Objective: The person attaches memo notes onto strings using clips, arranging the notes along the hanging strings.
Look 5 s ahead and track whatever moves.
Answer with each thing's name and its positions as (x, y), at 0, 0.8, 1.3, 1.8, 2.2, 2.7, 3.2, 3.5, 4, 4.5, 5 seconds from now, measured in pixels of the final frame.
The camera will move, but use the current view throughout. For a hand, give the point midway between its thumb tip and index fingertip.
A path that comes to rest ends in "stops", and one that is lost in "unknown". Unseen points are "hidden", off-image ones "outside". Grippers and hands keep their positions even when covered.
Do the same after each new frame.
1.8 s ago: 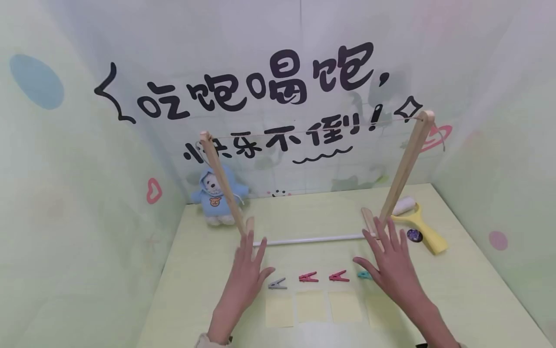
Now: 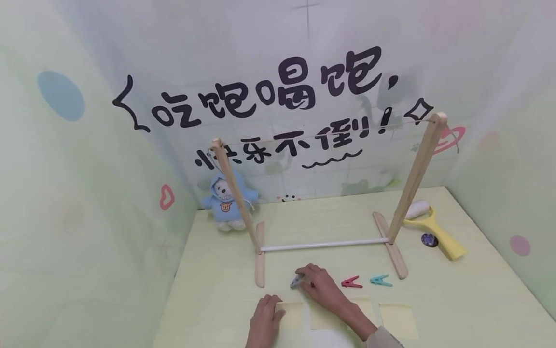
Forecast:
gray clothespin: (298, 281) (302, 209) (295, 130) (279, 132) (274, 134) (269, 140) stops
yellow memo note: (291, 315) (280, 234) (273, 171) (272, 158) (271, 158) (270, 160) (272, 159) (273, 159) stops
left hand: (285, 310) (271, 231) (264, 166) (261, 152) (261, 150) (259, 154) (262, 157) (264, 160) (270, 177) (313, 296) (317, 306)
right hand: (298, 280) (313, 205) (305, 125) (285, 126) (278, 128) (271, 138) (284, 132) (318, 168) (370, 237) (378, 265) (346, 278)

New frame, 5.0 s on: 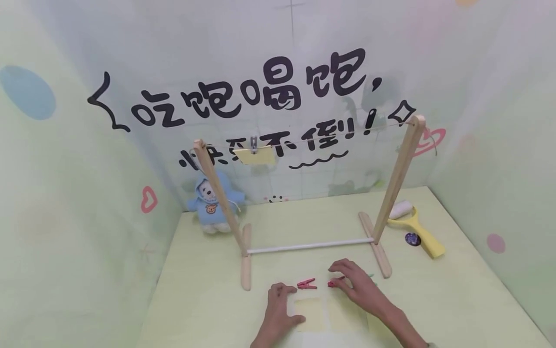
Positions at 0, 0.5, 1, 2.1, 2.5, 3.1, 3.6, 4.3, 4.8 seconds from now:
red clothespin: (307, 284) (306, 284) (309, 283) (331, 225) (326, 162) (309, 128) (300, 136) (295, 142) (295, 142)
yellow memo note: (309, 314) (309, 312) (307, 307) (300, 248) (300, 189) (301, 161) stops
left hand: (303, 306) (304, 311) (299, 306) (291, 248) (289, 193) (288, 164) stops
right hand: (332, 278) (316, 287) (317, 285) (336, 223) (336, 157) (314, 120) (302, 128) (303, 134) (350, 184)

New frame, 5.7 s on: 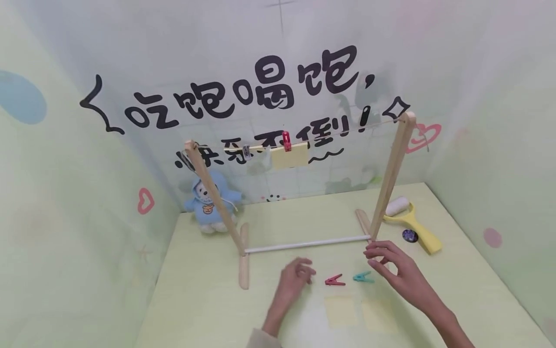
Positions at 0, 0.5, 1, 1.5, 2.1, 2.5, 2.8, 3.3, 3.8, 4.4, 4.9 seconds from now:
red clothespin: (334, 280) (334, 280) (334, 280) (335, 280) (339, 275) (347, 268) (352, 253) (348, 174) (343, 126) (337, 126) (329, 134)
yellow memo note: (341, 312) (341, 312) (341, 310) (340, 309) (337, 307) (336, 306) (340, 293) (330, 202) (334, 163) (334, 154) (332, 154)
left hand: (312, 266) (326, 300) (332, 307) (330, 307) (326, 302) (327, 301) (330, 286) (318, 201) (320, 160) (321, 151) (320, 149)
right hand: (369, 262) (361, 259) (341, 282) (343, 282) (344, 273) (351, 266) (357, 252) (357, 174) (348, 120) (340, 120) (333, 128)

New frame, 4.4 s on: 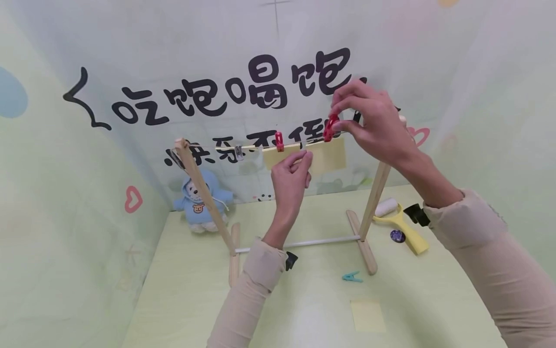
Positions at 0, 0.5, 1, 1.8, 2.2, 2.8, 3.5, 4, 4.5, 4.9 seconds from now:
red clothespin: (330, 128) (322, 135) stops
teal clothespin: (352, 277) (352, 277) (352, 277) (352, 277) (352, 277) (352, 277) (351, 273) (353, 274) (360, 266) (369, 260)
yellow memo note: (368, 315) (368, 315) (368, 315) (368, 315) (368, 315) (368, 315) (369, 313) (367, 310) (365, 301) (363, 294)
left hand: (313, 152) (313, 150) (312, 152) (325, 209) (357, 297) (362, 311) (362, 314) (360, 311) (356, 303) (355, 294)
right hand: (333, 121) (326, 129) (333, 129) (407, 266) (394, 288) (363, 285) (355, 271) (360, 277) (366, 266) (375, 256)

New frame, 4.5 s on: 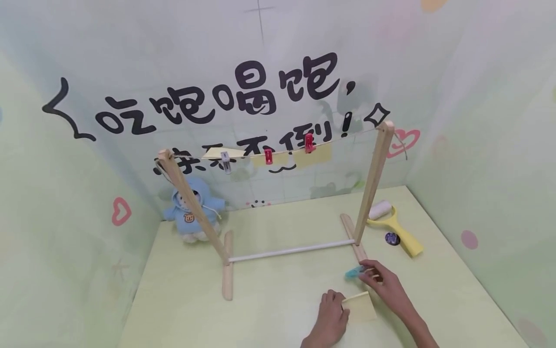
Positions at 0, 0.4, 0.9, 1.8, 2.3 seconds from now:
teal clothespin: (354, 273) (363, 266) (379, 191) (362, 121) (356, 126)
yellow memo note: (360, 308) (357, 302) (343, 213) (350, 153) (352, 149)
left hand: (352, 309) (350, 300) (333, 214) (338, 152) (342, 149)
right hand: (361, 271) (370, 261) (388, 189) (368, 116) (361, 122)

